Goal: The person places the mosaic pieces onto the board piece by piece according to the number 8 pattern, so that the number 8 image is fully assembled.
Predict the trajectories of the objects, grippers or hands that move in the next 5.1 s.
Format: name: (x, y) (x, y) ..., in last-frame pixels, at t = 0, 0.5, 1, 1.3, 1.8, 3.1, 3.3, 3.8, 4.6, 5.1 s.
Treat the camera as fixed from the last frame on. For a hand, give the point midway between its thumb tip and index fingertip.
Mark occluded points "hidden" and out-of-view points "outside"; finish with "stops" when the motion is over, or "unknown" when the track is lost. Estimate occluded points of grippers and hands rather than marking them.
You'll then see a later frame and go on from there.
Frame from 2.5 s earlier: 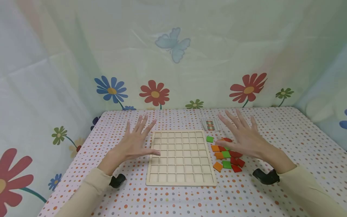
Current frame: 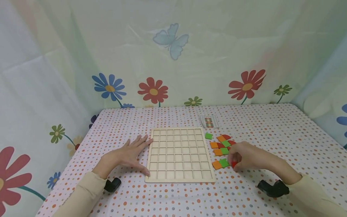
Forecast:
red quarter-circle tile: (234, 163) (216, 150) (191, 138) (181, 138) (171, 137) stops
right hand: (239, 168) (220, 156) (197, 143) (187, 140) (178, 135) (176, 137) (177, 137) (183, 139) (221, 169) (221, 169)

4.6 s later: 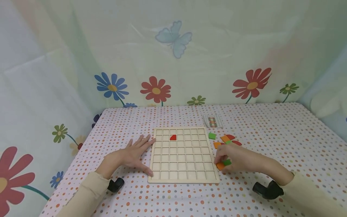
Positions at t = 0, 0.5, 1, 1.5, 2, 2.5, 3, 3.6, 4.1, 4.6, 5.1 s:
orange square tile: (220, 166) (220, 167) (221, 167) (221, 163) (193, 139) (181, 134) (180, 137) stops
right hand: (225, 170) (225, 170) (226, 171) (225, 165) (200, 138) (187, 133) (186, 136) (185, 135) (185, 136) (191, 137) (222, 148)

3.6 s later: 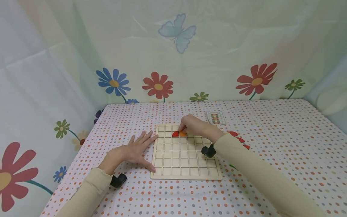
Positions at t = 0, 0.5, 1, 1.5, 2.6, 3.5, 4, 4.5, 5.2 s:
red quarter-circle tile: hidden hidden hidden (241, 154) hidden (240, 154) (237, 152) (233, 148) (232, 145)
right hand: (188, 132) (188, 132) (194, 134) (225, 145) (245, 156) (246, 157) (243, 155) (238, 151) (238, 148)

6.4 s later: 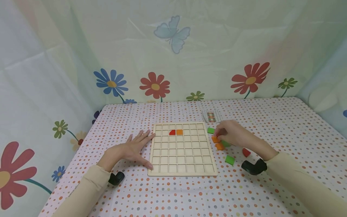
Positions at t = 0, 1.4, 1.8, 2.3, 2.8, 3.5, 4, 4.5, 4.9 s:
red quarter-circle tile: (215, 136) (187, 131) stops
green square tile: (230, 160) (230, 160) (230, 160) (230, 160) (230, 160) (230, 160) (228, 159) (228, 159) (210, 145)
right hand: (223, 138) (193, 129) (193, 131) (192, 131) (193, 132) (223, 155) (235, 161) (234, 160) (215, 147)

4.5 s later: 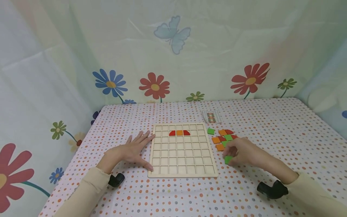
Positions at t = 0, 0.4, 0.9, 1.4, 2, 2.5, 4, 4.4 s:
green square tile: (228, 160) (210, 146) (179, 137) (172, 138) stops
right hand: (234, 161) (216, 147) (185, 135) (179, 137) (179, 138) (179, 139) (230, 146) (231, 147)

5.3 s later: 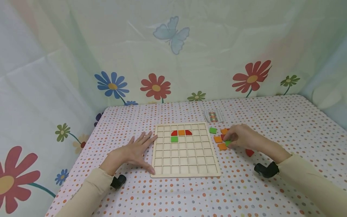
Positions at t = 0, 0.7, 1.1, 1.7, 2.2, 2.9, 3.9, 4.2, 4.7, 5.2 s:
green square tile: (228, 143) (228, 143) (229, 143) (228, 143) (228, 143) (243, 153) (242, 154) (241, 154) (208, 142) (191, 137)
right hand: (234, 146) (234, 146) (234, 146) (234, 146) (234, 146) (234, 145) (246, 158) (246, 158) (213, 142) (196, 136)

